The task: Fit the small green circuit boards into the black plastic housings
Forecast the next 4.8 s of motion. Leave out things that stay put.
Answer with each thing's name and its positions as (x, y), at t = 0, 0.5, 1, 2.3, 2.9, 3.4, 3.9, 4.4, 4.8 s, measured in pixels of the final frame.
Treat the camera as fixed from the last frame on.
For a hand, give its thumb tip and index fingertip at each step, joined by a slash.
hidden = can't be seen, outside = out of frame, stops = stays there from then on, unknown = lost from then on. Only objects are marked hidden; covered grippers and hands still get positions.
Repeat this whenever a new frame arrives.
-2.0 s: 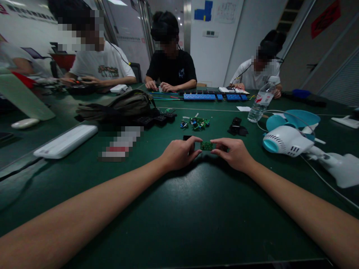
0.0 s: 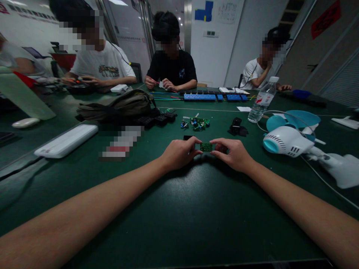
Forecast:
left hand: (201, 152)/(199, 143) (202, 154)/(201, 145) (205, 158)/(205, 143) (201, 155)/(202, 149) (201, 155)/(203, 144) (200, 153)/(203, 145) stops
right hand: (211, 153)/(209, 145) (208, 158)/(205, 146) (209, 158)/(206, 152) (209, 157)/(207, 147) (209, 156)/(206, 148) (210, 154)/(207, 145) stops

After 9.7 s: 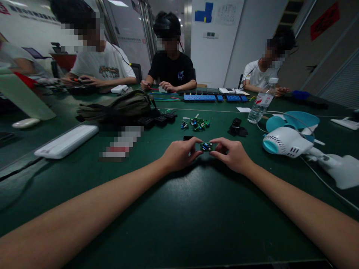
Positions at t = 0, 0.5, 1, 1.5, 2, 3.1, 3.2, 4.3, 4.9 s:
small green circuit board: (206, 147) (206, 147) (206, 148) (206, 148) (205, 149) (209, 153) (209, 154) (205, 150) (205, 148)
left hand: (201, 152)/(201, 143) (200, 153)/(202, 143) (201, 153)/(201, 144) (201, 154)/(200, 146) (200, 156)/(198, 149) (202, 159)/(201, 150) (202, 159)/(202, 147) (202, 156)/(201, 145) (201, 154)/(202, 144)
right hand: (210, 153)/(209, 144) (211, 154)/(209, 145) (211, 154)/(209, 145) (211, 154)/(208, 145) (208, 155)/(204, 142) (205, 161)/(201, 140) (206, 162)/(202, 141) (209, 156)/(206, 147) (209, 155)/(207, 145)

